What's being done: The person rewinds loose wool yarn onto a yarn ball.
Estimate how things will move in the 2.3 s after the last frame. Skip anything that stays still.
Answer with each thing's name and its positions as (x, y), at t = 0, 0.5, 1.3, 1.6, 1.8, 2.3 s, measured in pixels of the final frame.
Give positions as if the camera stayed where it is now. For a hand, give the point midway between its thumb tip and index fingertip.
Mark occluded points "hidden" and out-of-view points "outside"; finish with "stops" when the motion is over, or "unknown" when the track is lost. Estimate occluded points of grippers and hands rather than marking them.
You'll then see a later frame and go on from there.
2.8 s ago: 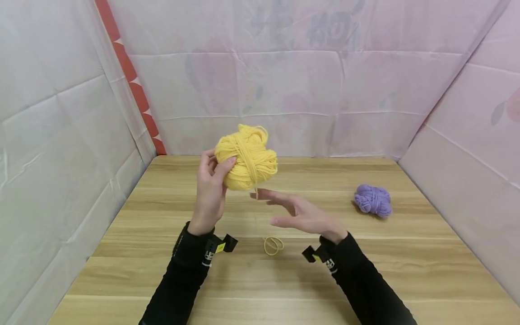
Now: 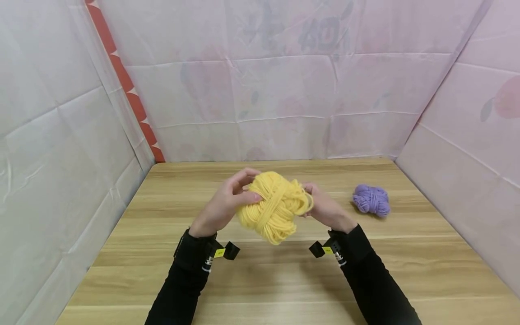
yellow yarn ball: (274, 207) (271, 208) (264, 176) (261, 173) (260, 173) hidden
left hand: (271, 189) (277, 194) (259, 171) (255, 168) (254, 169) unknown
right hand: (299, 202) (305, 190) (282, 201) (280, 209) (289, 193) unknown

